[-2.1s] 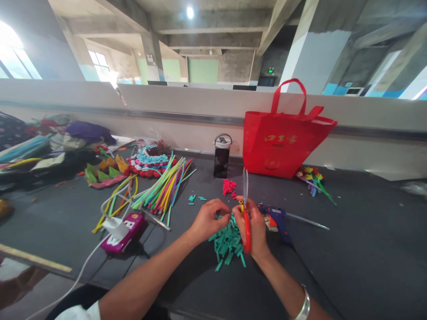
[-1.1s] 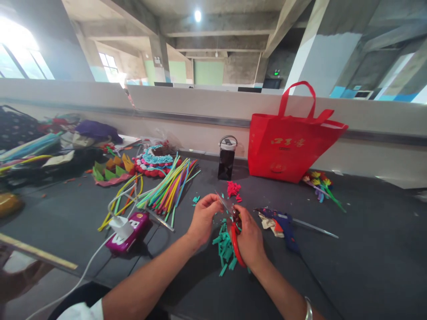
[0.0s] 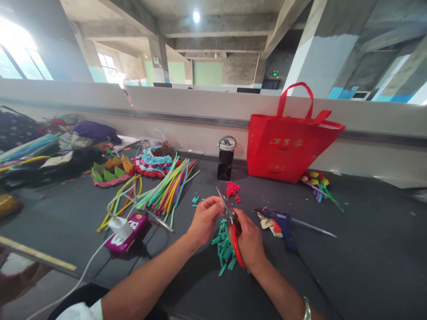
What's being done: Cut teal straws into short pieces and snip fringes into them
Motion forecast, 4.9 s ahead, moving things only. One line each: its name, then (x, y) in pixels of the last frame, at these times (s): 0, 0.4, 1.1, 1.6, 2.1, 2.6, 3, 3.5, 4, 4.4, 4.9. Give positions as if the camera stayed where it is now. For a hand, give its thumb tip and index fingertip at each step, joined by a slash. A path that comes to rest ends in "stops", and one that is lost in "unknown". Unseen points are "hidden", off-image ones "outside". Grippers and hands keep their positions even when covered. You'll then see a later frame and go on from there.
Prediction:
red-handled scissors: (232, 221) (232, 222) (233, 221) (238, 220) (231, 220) (231, 220) (235, 220) (242, 212) (243, 211) (243, 210) (241, 216)
short teal straw piece: hidden hidden hidden hidden hidden hidden hidden hidden hidden (229, 216) (227, 200)
left hand: (226, 206)/(223, 209) (226, 206)/(224, 209) (228, 209)/(226, 212) (224, 203)/(223, 207) (223, 202)/(224, 204) (225, 204)/(226, 207) (221, 200)/(221, 205) (197, 201)/(200, 201) (226, 223)/(228, 223) (229, 220)/(229, 220) (226, 205)/(225, 204)
right hand: (234, 224)/(230, 212) (233, 225)/(229, 214) (234, 226)/(228, 216) (235, 220)/(232, 215) (233, 221)/(231, 211) (235, 222)/(231, 212) (237, 219)/(233, 212) (241, 212)/(241, 208) (241, 212)/(241, 207) (239, 213)/(240, 205) (236, 215)/(238, 204)

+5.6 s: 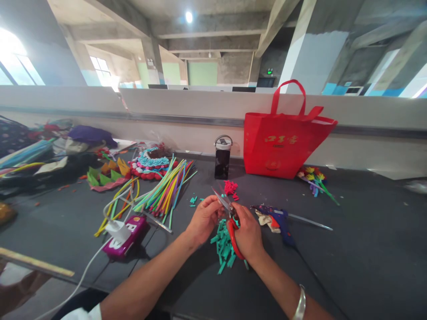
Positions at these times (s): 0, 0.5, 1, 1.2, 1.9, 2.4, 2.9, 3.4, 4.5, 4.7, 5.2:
red-handled scissors: (231, 216) (231, 217) (230, 217) (231, 216) (244, 212) (247, 211) (230, 220) (229, 219) (240, 213) (247, 212) (249, 211)
short teal straw piece: (222, 196) (222, 197) (223, 198) (223, 199) (233, 211) (234, 213) (221, 196) (222, 196) (223, 201) (231, 211) (234, 214)
left hand: (224, 203)/(222, 203) (224, 203)/(223, 204) (223, 202)/(222, 204) (223, 202)/(222, 204) (232, 215)/(232, 218) (234, 218)/(234, 219) (222, 202)/(221, 204) (223, 203)/(222, 205) (223, 207)/(222, 211) (229, 216)/(229, 218) (231, 217)/(231, 217)
right hand: (235, 220)/(231, 204) (234, 221)/(230, 206) (234, 221)/(229, 207) (233, 219)/(230, 207) (236, 214)/(238, 202) (240, 211)/(241, 200) (230, 221)/(230, 206) (232, 222)/(229, 209) (234, 213)/(235, 205) (236, 212)/(238, 201) (238, 211)/(240, 201)

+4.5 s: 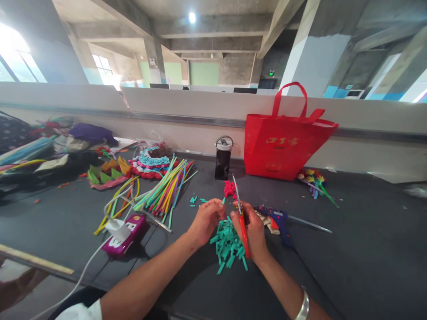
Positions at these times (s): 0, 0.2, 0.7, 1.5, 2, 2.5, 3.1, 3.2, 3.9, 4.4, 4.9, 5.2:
red-handled scissors: (240, 213) (247, 213) (249, 212) (228, 219) (229, 220) (229, 219) (230, 219) (230, 220) (230, 220) (241, 213) (236, 215) (247, 207)
short teal straw piece: (223, 201) (231, 211) (234, 214) (221, 197) (221, 197) (221, 198) (222, 199) (222, 199) (222, 200) (220, 198) (215, 192) (203, 197)
left hand: (223, 207)/(222, 211) (229, 217)/(229, 218) (231, 217)/(231, 217) (221, 203)/(221, 206) (223, 204)/(222, 207) (223, 203)/(222, 207) (222, 203)/(223, 207) (222, 203)/(223, 207) (223, 205)/(222, 210) (221, 202)/(221, 207) (215, 195)/(213, 200) (201, 199)/(203, 198)
right hand: (234, 214)/(235, 205) (236, 213)/(238, 202) (238, 212)/(240, 202) (231, 224)/(229, 208) (234, 223)/(230, 209) (233, 222)/(228, 212) (235, 223)/(228, 213) (235, 224)/(227, 213) (234, 222)/(228, 211) (238, 214)/(237, 205) (237, 214)/(236, 201) (246, 208)/(248, 196)

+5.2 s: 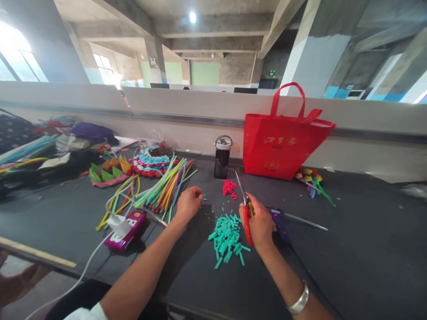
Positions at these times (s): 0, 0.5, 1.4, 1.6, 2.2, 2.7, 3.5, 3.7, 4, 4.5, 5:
red-handled scissors: (245, 204) (239, 206) (227, 215) (227, 215) (228, 214) (229, 215) (242, 211) (246, 209) (241, 210) (228, 215) (228, 215)
short teal straw piece: hidden hidden (217, 194) (217, 194) (216, 194) (217, 195) (230, 209) (232, 209) (230, 211) (218, 193) (218, 193)
left hand: (200, 196)/(202, 196) (223, 220)/(225, 222) (219, 201)/(217, 200) (218, 202)/(217, 201) (218, 201)/(215, 200) (217, 199)/(215, 199) (229, 210)/(228, 208) (229, 211)/(229, 209) (230, 215)/(229, 215) (219, 198)/(218, 200) (220, 199)/(220, 200)
right hand: (244, 205)/(245, 194) (238, 207)/(239, 195) (231, 218)/(227, 202) (232, 218)/(227, 204) (233, 218)/(228, 205) (233, 219)/(227, 208) (236, 211)/(235, 200) (238, 209)/(238, 198) (236, 210)/(235, 199) (232, 220)/(228, 204) (231, 219)/(229, 205)

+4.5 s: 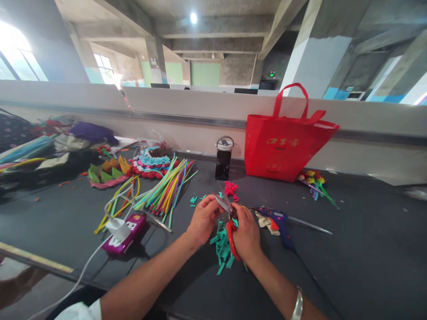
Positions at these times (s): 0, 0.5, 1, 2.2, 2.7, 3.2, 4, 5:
red-handled scissors: (230, 218) (230, 218) (230, 218) (238, 214) (231, 218) (231, 219) (244, 213) (255, 211)
short teal straw piece: (220, 196) (221, 196) (221, 197) (221, 198) (223, 199) (224, 200) (226, 204) (234, 213)
left hand: (221, 201)/(221, 202) (223, 202)/(222, 203) (222, 202)/(223, 203) (222, 202)/(221, 209) (225, 204)/(225, 207) (224, 204)/(224, 208) (226, 209)/(225, 211) (233, 217)/(232, 219)
right hand: (235, 223)/(230, 206) (233, 223)/(231, 208) (234, 221)/(230, 208) (236, 215)/(235, 206) (234, 223)/(231, 208) (232, 222)/(229, 209) (236, 212)/(237, 204) (244, 210)/(245, 201)

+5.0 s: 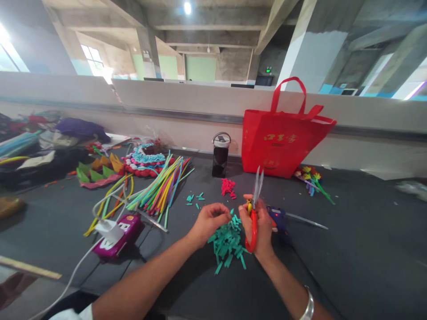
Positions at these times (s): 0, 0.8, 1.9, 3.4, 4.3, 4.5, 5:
red-handled scissors: (254, 209) (228, 219) (242, 215) (228, 217) (239, 209) stops
short teal straw piece: (232, 212) (219, 196) (221, 201) (217, 194) (213, 195) (200, 195) hidden
left hand: (231, 216)/(230, 217) (220, 204)/(219, 206) (221, 207)/(220, 210) (218, 200)/(216, 202) (212, 201)/(211, 201) (197, 203)/(200, 202) (218, 228)/(217, 228)
right hand: (242, 208)/(243, 199) (230, 223)/(226, 208) (234, 213)/(235, 203) (233, 222)/(228, 207) (238, 211)/(237, 204) stops

